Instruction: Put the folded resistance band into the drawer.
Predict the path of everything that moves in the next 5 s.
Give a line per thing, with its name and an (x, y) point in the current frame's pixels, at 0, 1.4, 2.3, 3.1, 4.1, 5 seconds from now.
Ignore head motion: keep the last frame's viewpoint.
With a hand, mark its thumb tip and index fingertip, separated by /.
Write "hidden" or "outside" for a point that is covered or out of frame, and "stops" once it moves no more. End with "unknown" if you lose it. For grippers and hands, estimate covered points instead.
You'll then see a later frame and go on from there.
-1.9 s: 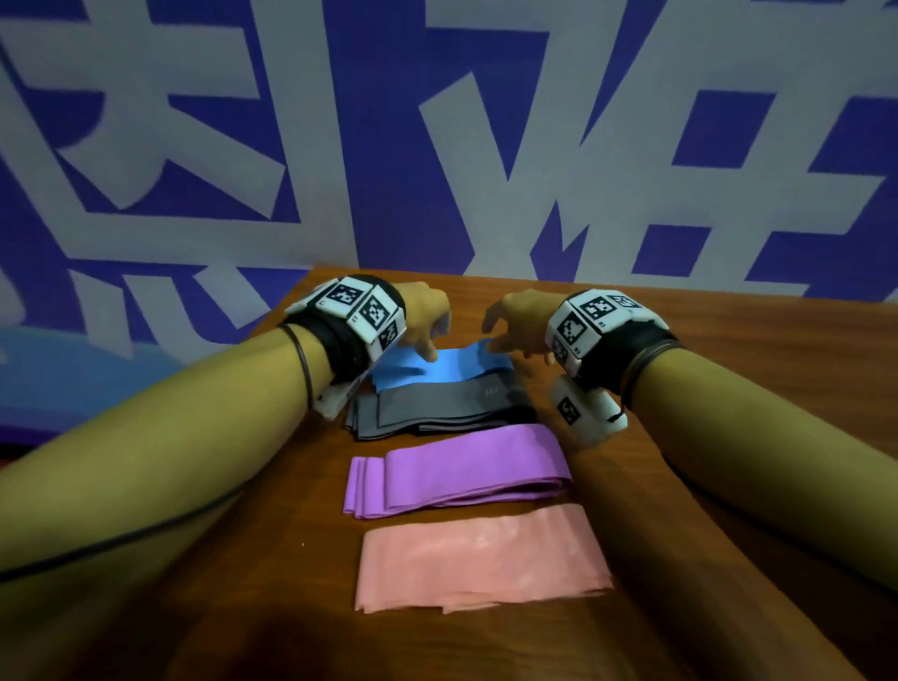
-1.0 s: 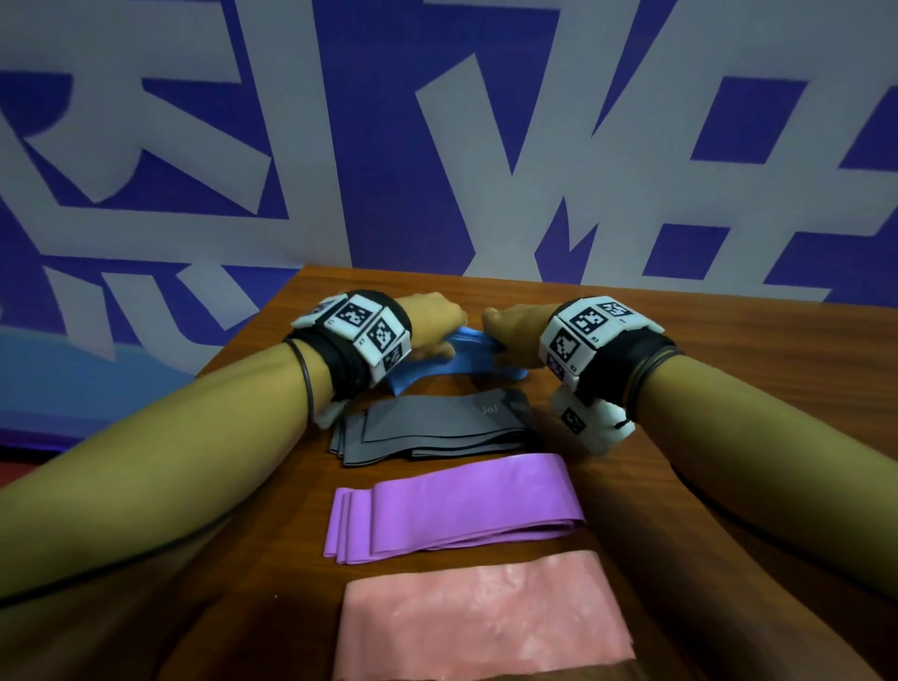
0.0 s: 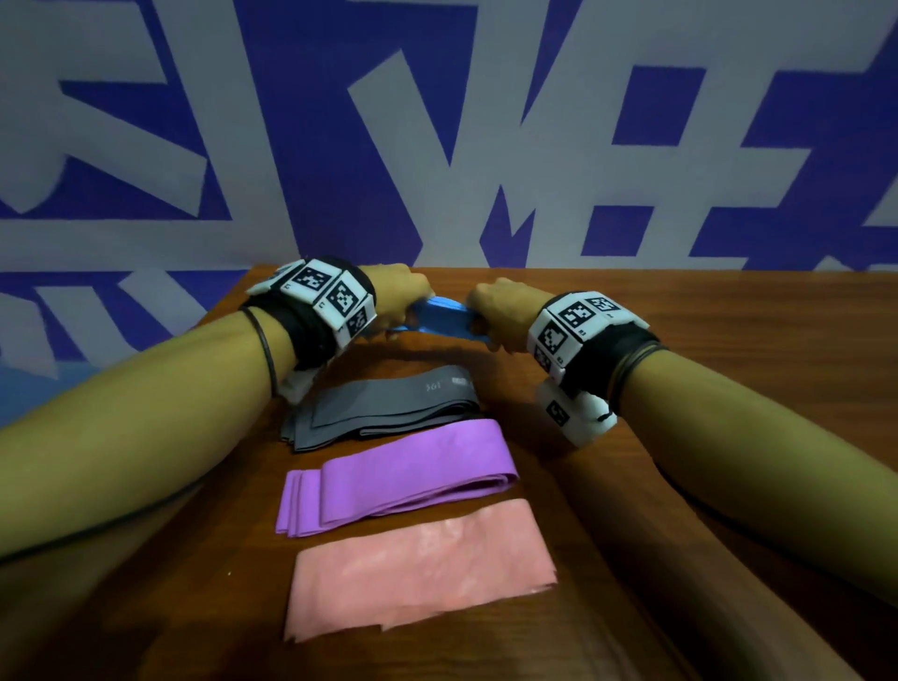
folded blue resistance band: (443, 317) outside outside outside outside outside
left hand: (407, 312)/(418, 304) outside outside outside outside outside
right hand: (481, 329)/(472, 327) outside outside outside outside outside

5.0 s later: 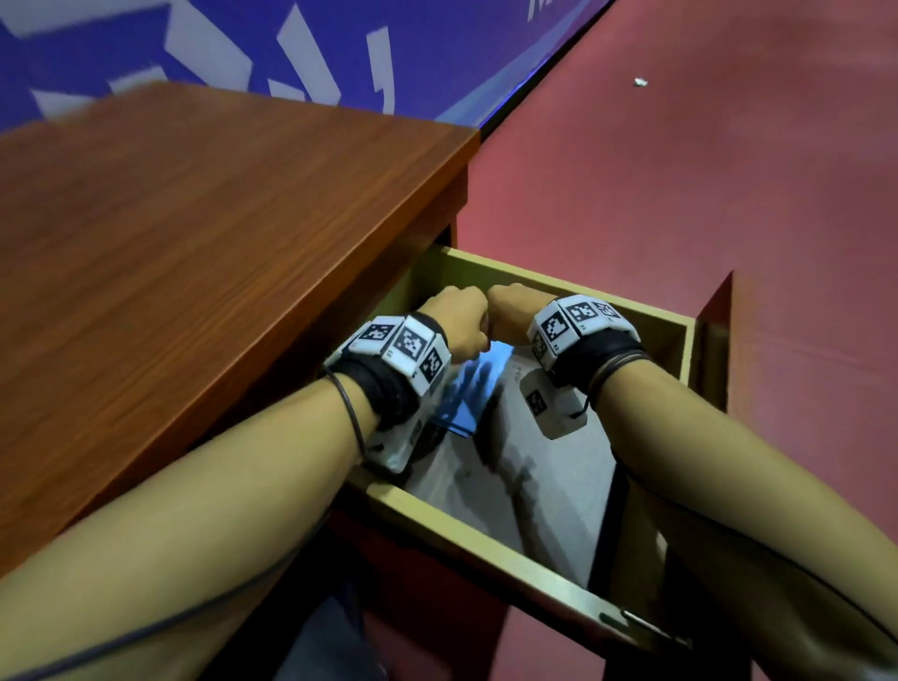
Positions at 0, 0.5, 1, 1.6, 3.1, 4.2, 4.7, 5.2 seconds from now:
folded gray resistance band: hidden hidden hidden hidden hidden outside (249, 298) (475, 322)
left hand: (477, 343)/(477, 350) (333, 276)/(305, 277) outside unknown
right hand: (489, 329)/(495, 333) (358, 277)/(363, 284) outside unknown

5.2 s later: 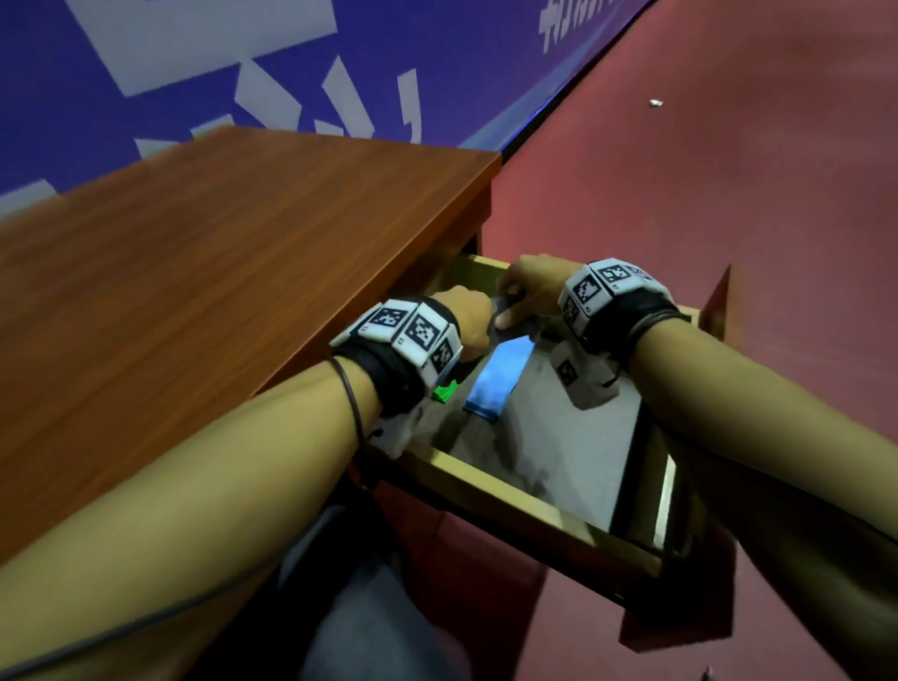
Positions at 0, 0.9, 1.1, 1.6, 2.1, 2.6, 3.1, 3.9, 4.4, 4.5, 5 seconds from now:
folded gray resistance band: (501, 309) (541, 375) (542, 391) (547, 399) (549, 398) (551, 398) (555, 397) (532, 411) (532, 411) (532, 411) hidden
left hand: (490, 331)/(476, 321) (552, 361)/(528, 359) (555, 378)/(527, 375) (546, 378)/(531, 382) (557, 394)/(531, 368) (539, 383)/(547, 351) (559, 404)/(562, 356) (549, 373)/(537, 362) (445, 285)/(440, 266) (402, 275)/(391, 264) outside
right hand: (497, 326)/(508, 317) (553, 323)/(562, 278) (557, 342)/(550, 315) (564, 355)/(555, 343) (568, 350)/(563, 339) (564, 344)/(558, 334) (564, 351)/(559, 341) (562, 347)/(558, 336) (455, 283)/(467, 277) (395, 279)/(408, 262) outside

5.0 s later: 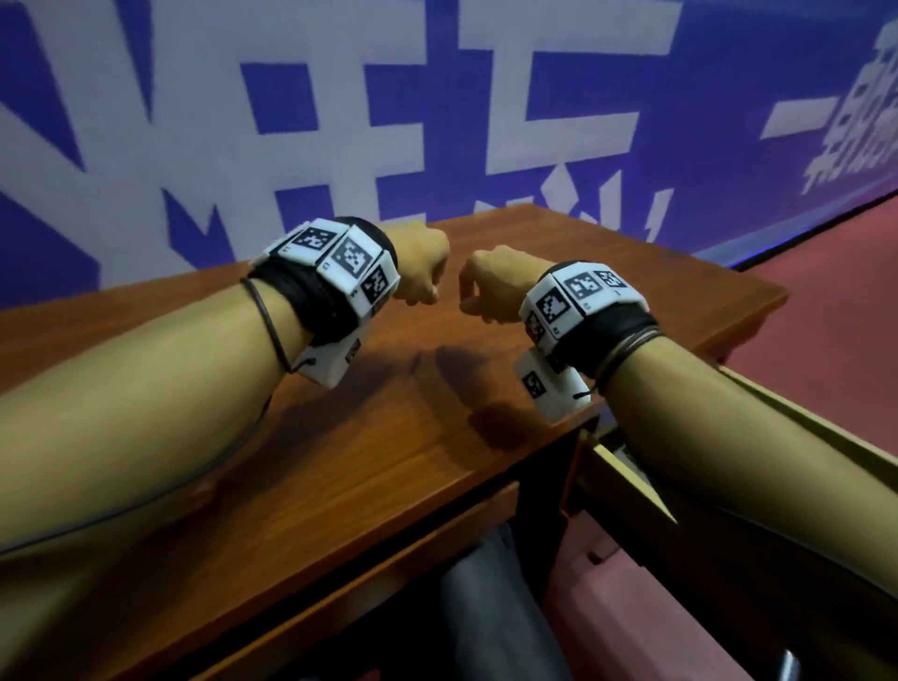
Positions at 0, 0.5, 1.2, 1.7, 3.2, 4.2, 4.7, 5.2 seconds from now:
folded purple resistance band: hidden (45, 481) (59, 480) (93, 396) (291, 318) (770, 371) (794, 432) (812, 496)
left hand: (434, 295)/(425, 297) (144, 342)/(128, 347) (76, 489)/(42, 474) (100, 400)/(82, 366) (270, 321)/(284, 322) (717, 379)/(711, 353) (754, 437)/(745, 416) (800, 491)/(781, 477)
right hand: (465, 302)/(465, 300) (210, 338)/(224, 340) (118, 462)/(153, 421) (134, 394)/(132, 347) (320, 326)/(319, 327) (731, 375)/(742, 368) (763, 443)/(774, 441) (817, 487)/(825, 477)

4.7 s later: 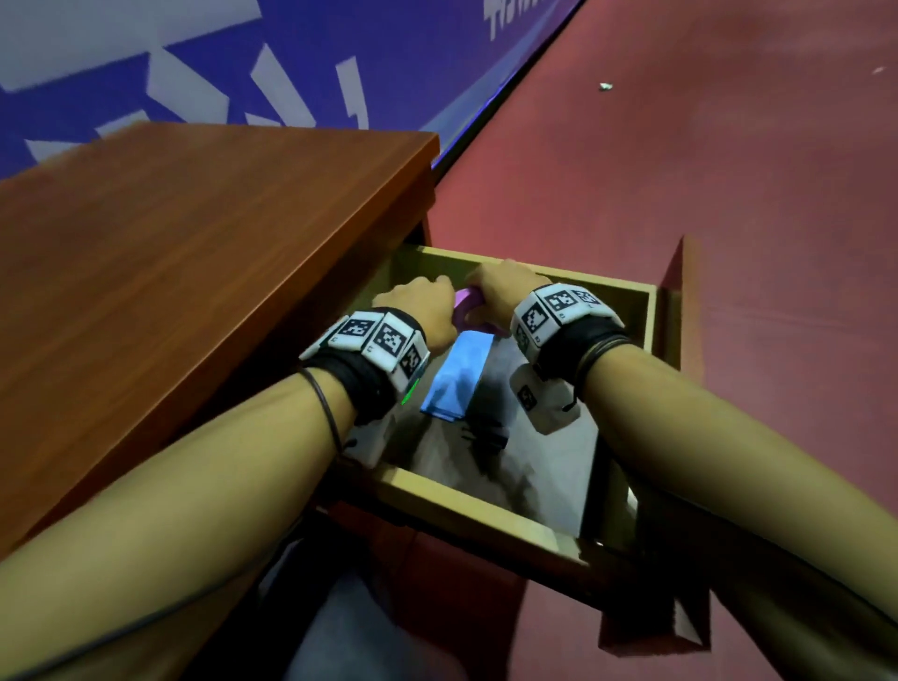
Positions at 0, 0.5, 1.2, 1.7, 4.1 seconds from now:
folded purple resistance band: (466, 306) (519, 357) (544, 391) (558, 400) (527, 477)
left hand: (452, 323)/(440, 301) (519, 349)/(504, 342) (539, 373)/(525, 344) (555, 399)/(549, 396) (271, 300)/(244, 300)
right hand: (468, 321)/(479, 313) (531, 337)/(537, 321) (554, 332)/(558, 316) (567, 335)/(566, 318) (312, 303)/(308, 281)

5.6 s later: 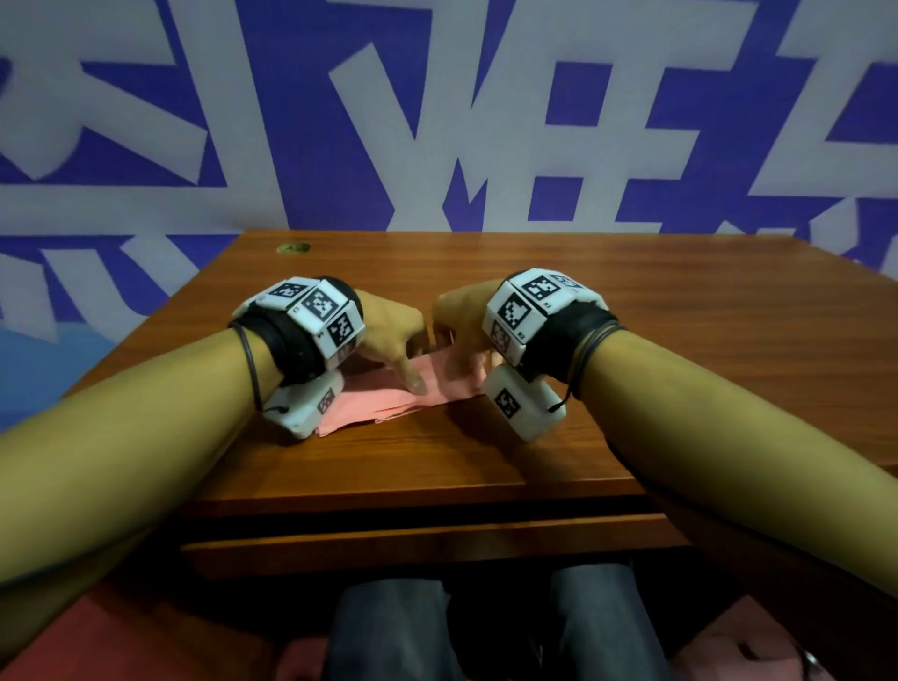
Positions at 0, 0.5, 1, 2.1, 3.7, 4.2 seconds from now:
folded pink resistance band: hidden (479, 288) (476, 301) (617, 284) outside hidden

